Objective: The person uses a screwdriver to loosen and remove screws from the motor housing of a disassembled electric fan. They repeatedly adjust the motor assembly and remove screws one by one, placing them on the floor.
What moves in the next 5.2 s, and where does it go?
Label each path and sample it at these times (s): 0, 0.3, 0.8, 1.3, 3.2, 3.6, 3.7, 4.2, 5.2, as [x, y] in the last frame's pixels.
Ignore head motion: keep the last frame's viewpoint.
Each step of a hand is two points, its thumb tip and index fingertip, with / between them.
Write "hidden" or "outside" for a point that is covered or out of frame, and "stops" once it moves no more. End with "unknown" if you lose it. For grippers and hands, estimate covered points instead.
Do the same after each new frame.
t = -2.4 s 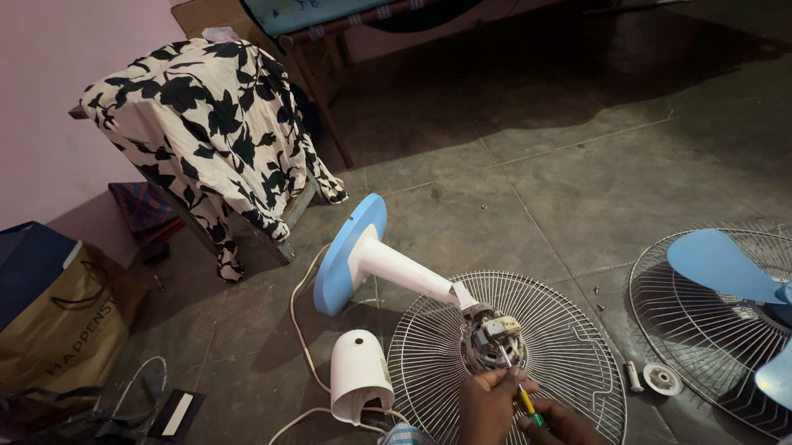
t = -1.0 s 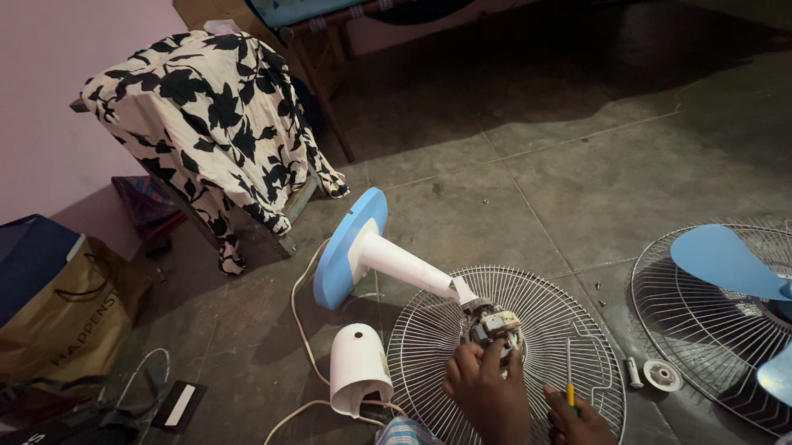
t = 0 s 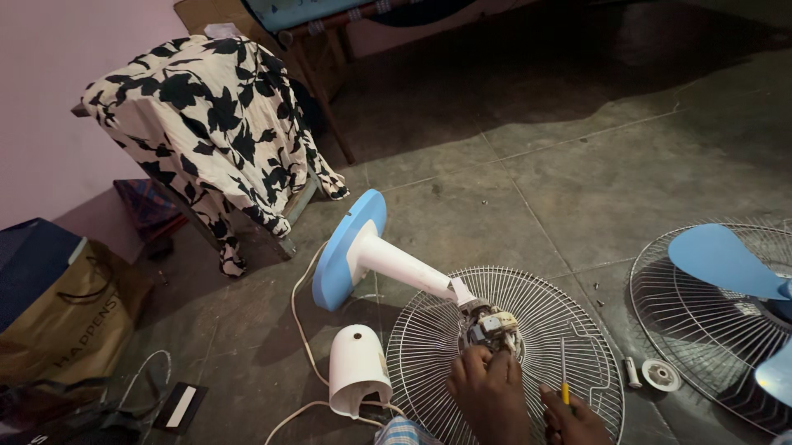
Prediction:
screwdriver with green and yellow handle: [566, 392] [561, 389] [560, 394] [579, 374] [605, 279] [592, 269] [594, 264] [543, 351] [518, 401]
left hand: [511, 360]/[505, 359] [511, 355]/[501, 349] [516, 346]/[498, 346] [506, 346]/[500, 345] [552, 364]/[543, 373] [560, 368]/[548, 375] [552, 364]/[540, 371] [480, 345]/[466, 321] [473, 350]/[464, 324]
right hand: [540, 390]/[547, 406] [539, 388]/[545, 408] [539, 390]/[538, 403] [552, 372]/[550, 380] [600, 290]/[607, 294] [589, 283]/[593, 279] [579, 274]/[587, 271] [542, 356]/[532, 353] [530, 418]/[516, 404]

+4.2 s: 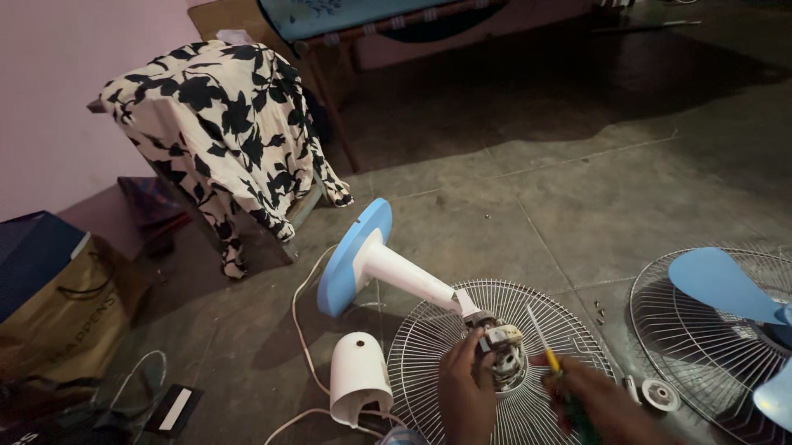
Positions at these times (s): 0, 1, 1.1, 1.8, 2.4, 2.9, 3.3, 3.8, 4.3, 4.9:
screwdriver with green and yellow handle: [552, 360] [527, 410] [528, 408] [534, 404] [551, 403] [535, 413] [530, 408] stops
right hand: [552, 365]/[540, 361] [540, 427]/[525, 413] [540, 425]/[525, 413] [539, 422]/[532, 404] [567, 408]/[542, 409] [550, 420]/[528, 419] [544, 417]/[527, 417] [543, 416]/[526, 414] [546, 414]/[529, 409] [545, 422]/[525, 409]

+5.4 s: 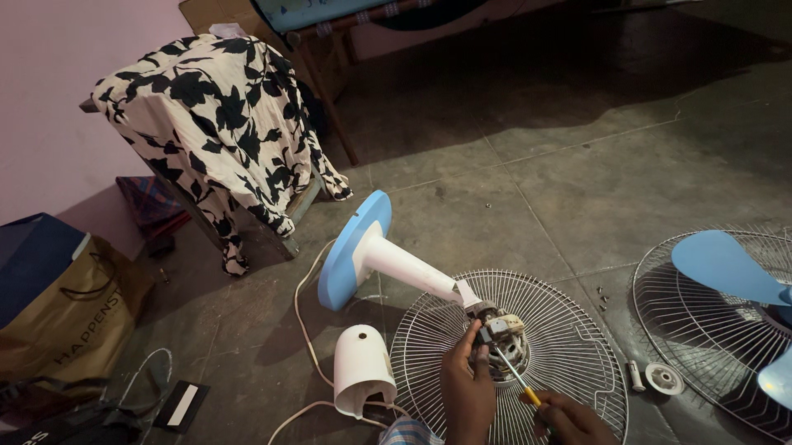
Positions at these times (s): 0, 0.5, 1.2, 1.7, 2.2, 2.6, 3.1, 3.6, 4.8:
screwdriver with green and yellow handle: [531, 396] [520, 398] [517, 404] [520, 390] [516, 390] [523, 388] [527, 401] stops
left hand: [484, 350]/[477, 324] [485, 346]/[476, 325] [511, 372]/[517, 381] [510, 365]/[517, 378] [476, 327]/[471, 314] [485, 333]/[483, 320] [488, 336]/[488, 325] [491, 350]/[486, 354] [500, 321]/[508, 310]
right hand: [545, 401]/[532, 399] [526, 405]/[521, 402] [517, 413]/[512, 408] [534, 411]/[538, 412] [538, 399]/[509, 415] [535, 400]/[530, 423] [528, 415]/[523, 404] [533, 416]/[535, 398] [540, 400]/[521, 425]

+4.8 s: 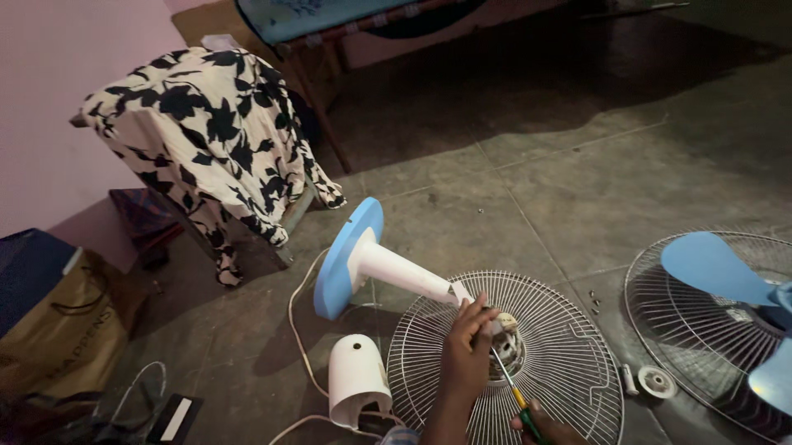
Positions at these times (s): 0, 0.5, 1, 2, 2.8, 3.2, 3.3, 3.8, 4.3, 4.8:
screwdriver with green and yellow handle: [519, 398] [509, 396] [534, 381] [528, 402] [567, 320] [622, 293] [615, 281] [553, 275] [515, 320] [514, 321]
small metal bracket: hidden hidden [452, 344] [451, 355] [559, 314] [589, 302] [595, 300] [591, 301] [585, 304] [585, 304]
left hand: [487, 322]/[494, 311] [491, 344]/[487, 323] [478, 336]/[471, 326] [440, 329]/[465, 326] [517, 368]/[512, 351] [471, 323]/[463, 315] [469, 320]/[465, 314] [489, 348]/[474, 326] [476, 354]/[475, 329] [482, 353]/[475, 327]
right hand: [532, 399]/[513, 425] [523, 395]/[506, 411] [527, 409]/[536, 402] [536, 419]/[544, 415] [547, 342]/[549, 350] [607, 301]/[621, 313] [605, 306]/[620, 318] [539, 296]/[539, 288] [508, 340]/[509, 324] [506, 340]/[508, 326]

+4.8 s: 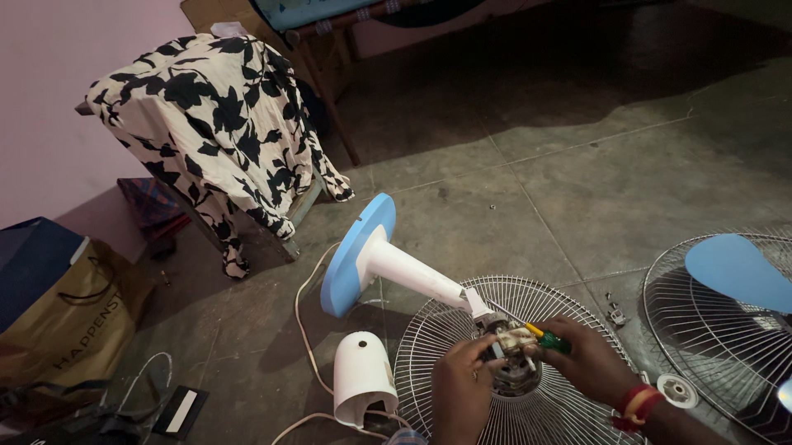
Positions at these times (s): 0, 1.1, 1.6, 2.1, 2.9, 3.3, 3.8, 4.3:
screwdriver with green and yellow handle: [533, 330] [533, 417] stops
right hand: [525, 350]/[527, 335] [536, 430]/[534, 430] [542, 433]/[532, 427] [545, 430]/[535, 426] [549, 427]/[538, 424] [551, 424]/[537, 425] [545, 423]/[535, 423] [544, 423]/[532, 417]

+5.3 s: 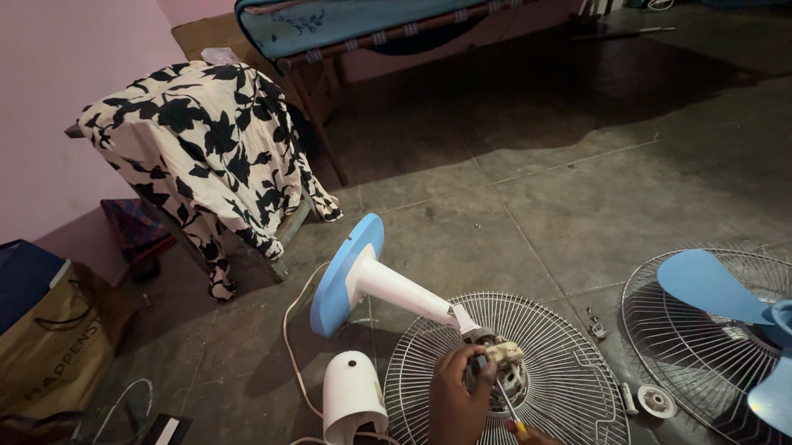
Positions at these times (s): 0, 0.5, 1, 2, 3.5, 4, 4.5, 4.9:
screwdriver with green and yellow handle: [520, 428] [526, 428] [520, 427] [527, 422] [528, 425] [528, 420] [523, 424] [542, 420]
left hand: [493, 367]/[482, 352] [509, 375]/[496, 390] [510, 388]/[518, 400] [491, 348]/[488, 343] [527, 399]/[525, 413] [523, 393]/[529, 405] [512, 391]/[524, 397] [516, 375]/[506, 393]
right hand: [539, 426]/[528, 422] [534, 423]/[524, 422] [529, 426]/[521, 425] [536, 424]/[526, 430] [529, 437]/[534, 431] [540, 430]/[537, 439] [537, 423]/[521, 429] [546, 440]/[556, 421]

